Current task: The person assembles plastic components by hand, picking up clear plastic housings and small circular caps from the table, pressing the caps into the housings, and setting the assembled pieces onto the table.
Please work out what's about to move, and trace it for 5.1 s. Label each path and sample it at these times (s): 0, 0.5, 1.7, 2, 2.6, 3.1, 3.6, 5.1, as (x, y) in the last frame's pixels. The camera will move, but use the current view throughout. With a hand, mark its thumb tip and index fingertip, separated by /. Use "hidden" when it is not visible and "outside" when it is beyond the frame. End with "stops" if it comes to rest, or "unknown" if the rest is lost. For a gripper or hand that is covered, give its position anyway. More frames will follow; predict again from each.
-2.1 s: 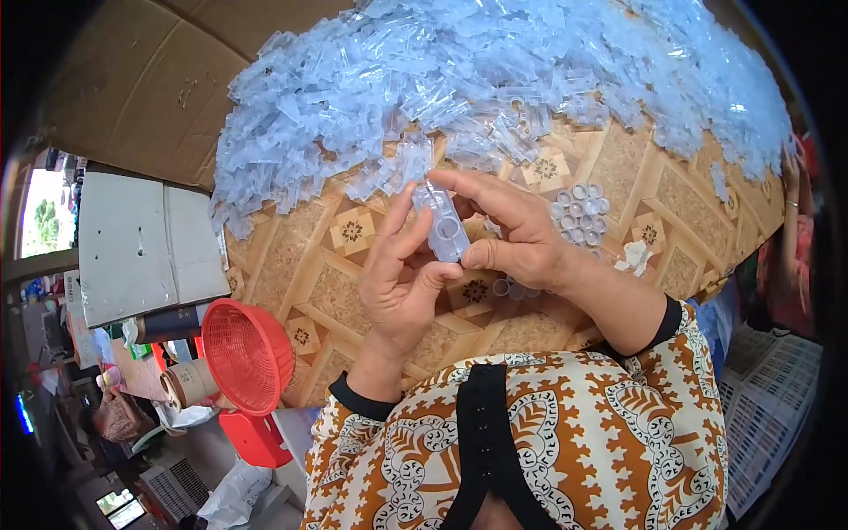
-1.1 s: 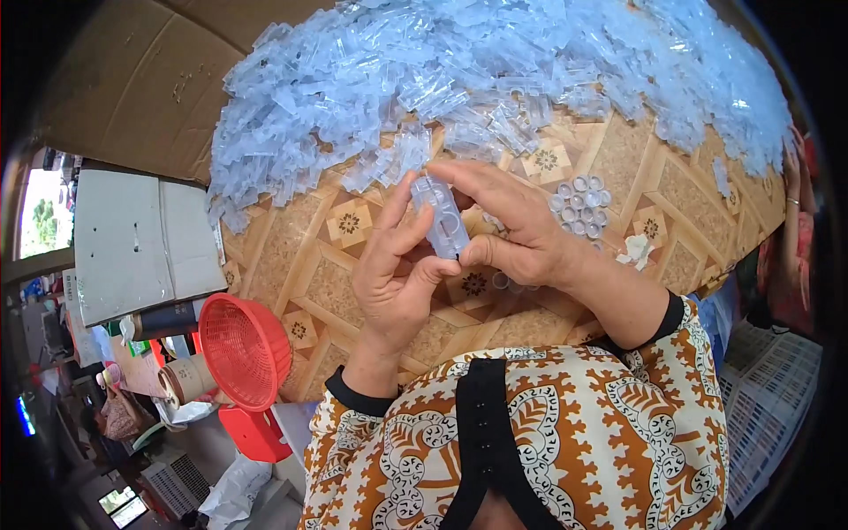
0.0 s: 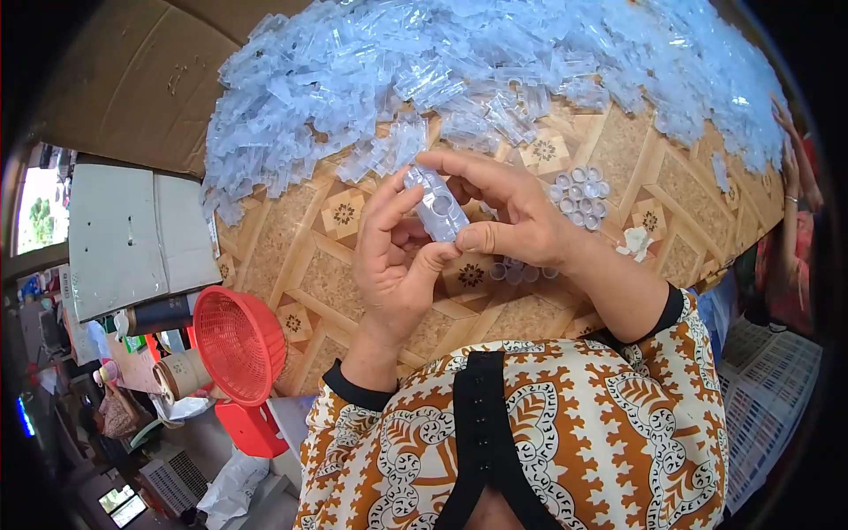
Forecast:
clear plastic housing: (439, 205) (442, 208) (453, 203) (455, 202) (443, 202) (441, 200) (443, 201) (444, 210)
left hand: (457, 246)/(416, 188) (460, 249)/(415, 186) (465, 239)/(445, 190) (475, 248)/(451, 190) (458, 234)/(421, 175) (452, 234)/(420, 178) (454, 246)/(409, 182) (457, 252)/(420, 191)
right hand: (458, 247)/(428, 158) (460, 254)/(430, 159) (447, 232)/(430, 168) (450, 226)/(434, 171) (463, 233)/(426, 158) (463, 238)/(429, 164) (471, 246)/(432, 156) (463, 257)/(430, 165)

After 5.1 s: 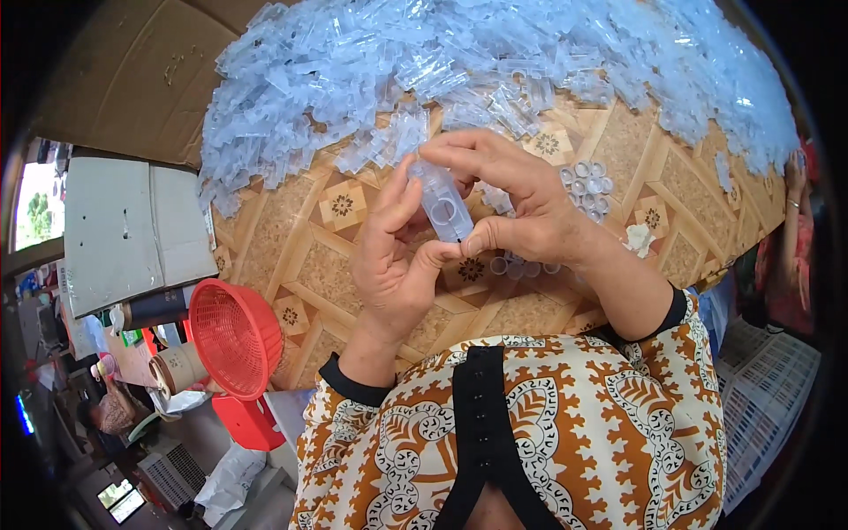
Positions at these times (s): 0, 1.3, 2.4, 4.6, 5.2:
clear plastic housing: (443, 203) (423, 214) (410, 201) (448, 246) (454, 228)
left hand: (455, 246)/(418, 183) (437, 224)/(413, 183) (409, 212)/(393, 175) (462, 264)/(445, 204) (464, 241)/(444, 192)
right hand: (461, 252)/(428, 157) (456, 221)/(432, 176) (501, 258)/(493, 240) (462, 238)/(432, 223) (452, 219)/(421, 196)

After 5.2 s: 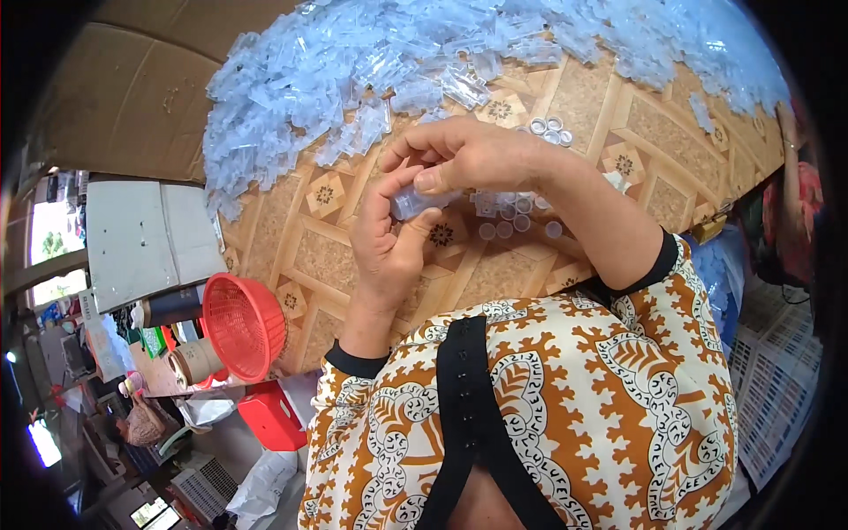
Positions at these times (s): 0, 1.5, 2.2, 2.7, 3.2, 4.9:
clear plastic housing: (421, 199) (298, 279) stops
clear plastic housing: hidden hidden hidden (417, 167) (418, 170) (348, 162)
clear plastic housing half: hidden (455, 175) (444, 114) (462, 109) (448, 150) hidden
left hand: (434, 211)/(408, 166) (455, 195)/(438, 175) (417, 165)/(407, 125) (408, 182)/(404, 158) (392, 208)/(401, 176) (374, 172)/(329, 157)
right hand: (416, 189)/(389, 174) (475, 156)/(474, 145) (451, 144)/(437, 92) (475, 126)/(456, 83) (471, 151)/(450, 129) (390, 144)/(374, 134)

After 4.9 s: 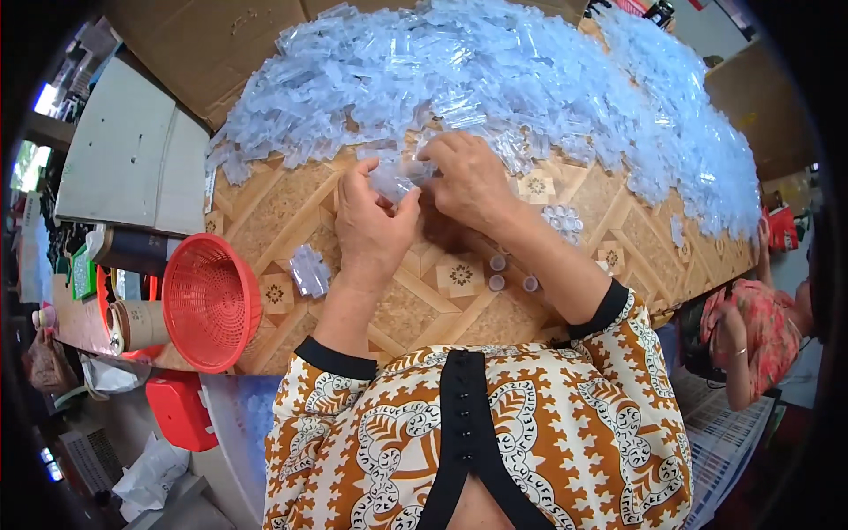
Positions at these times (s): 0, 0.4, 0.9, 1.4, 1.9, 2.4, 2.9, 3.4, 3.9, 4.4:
clear plastic housing: (394, 179) (399, 182) (408, 182) (416, 187) (421, 187) (423, 191) (423, 192) (427, 189) (427, 191) (421, 199)
left hand: (415, 197)/(376, 166) (411, 195)/(375, 168) (419, 207)/(387, 159) (417, 208)/(393, 151) (418, 213)/(396, 153) (417, 216)/(389, 154) (430, 233)/(396, 159) (430, 233)/(400, 162) (430, 232)/(403, 164) (423, 235)/(405, 174)
right hand: (433, 178)/(424, 162) (430, 193)/(433, 176) (426, 199)/(412, 163) (443, 226)/(413, 163) (445, 238)/(418, 155) (455, 239)/(417, 158) (439, 247)/(414, 150) (444, 250)/(415, 151) (450, 247)/(415, 147) (444, 243)/(410, 157)

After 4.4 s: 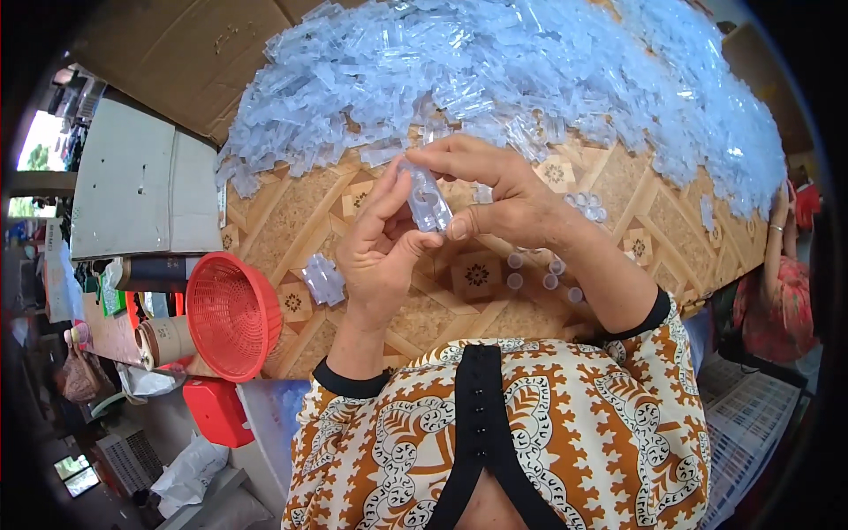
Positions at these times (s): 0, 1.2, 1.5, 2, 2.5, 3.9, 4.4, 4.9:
clear plastic housing: (427, 199) (458, 245) (460, 252) (441, 256) (477, 277) (432, 271) (413, 261) (360, 282)
left hand: (434, 234)/(408, 173) (455, 268)/(443, 216) (474, 280)/(454, 221) (447, 259)/(431, 237) (485, 283)/(466, 241) (436, 274)/(433, 247) (404, 263)/(396, 236) (361, 283)/(352, 262)
right hand: (450, 245)/(410, 156) (464, 277)/(449, 202) (463, 260)/(459, 209) (505, 241)/(496, 238) (485, 261)/(476, 248) (477, 291)/(475, 257) (485, 220)/(484, 208) (461, 210)/(456, 195)

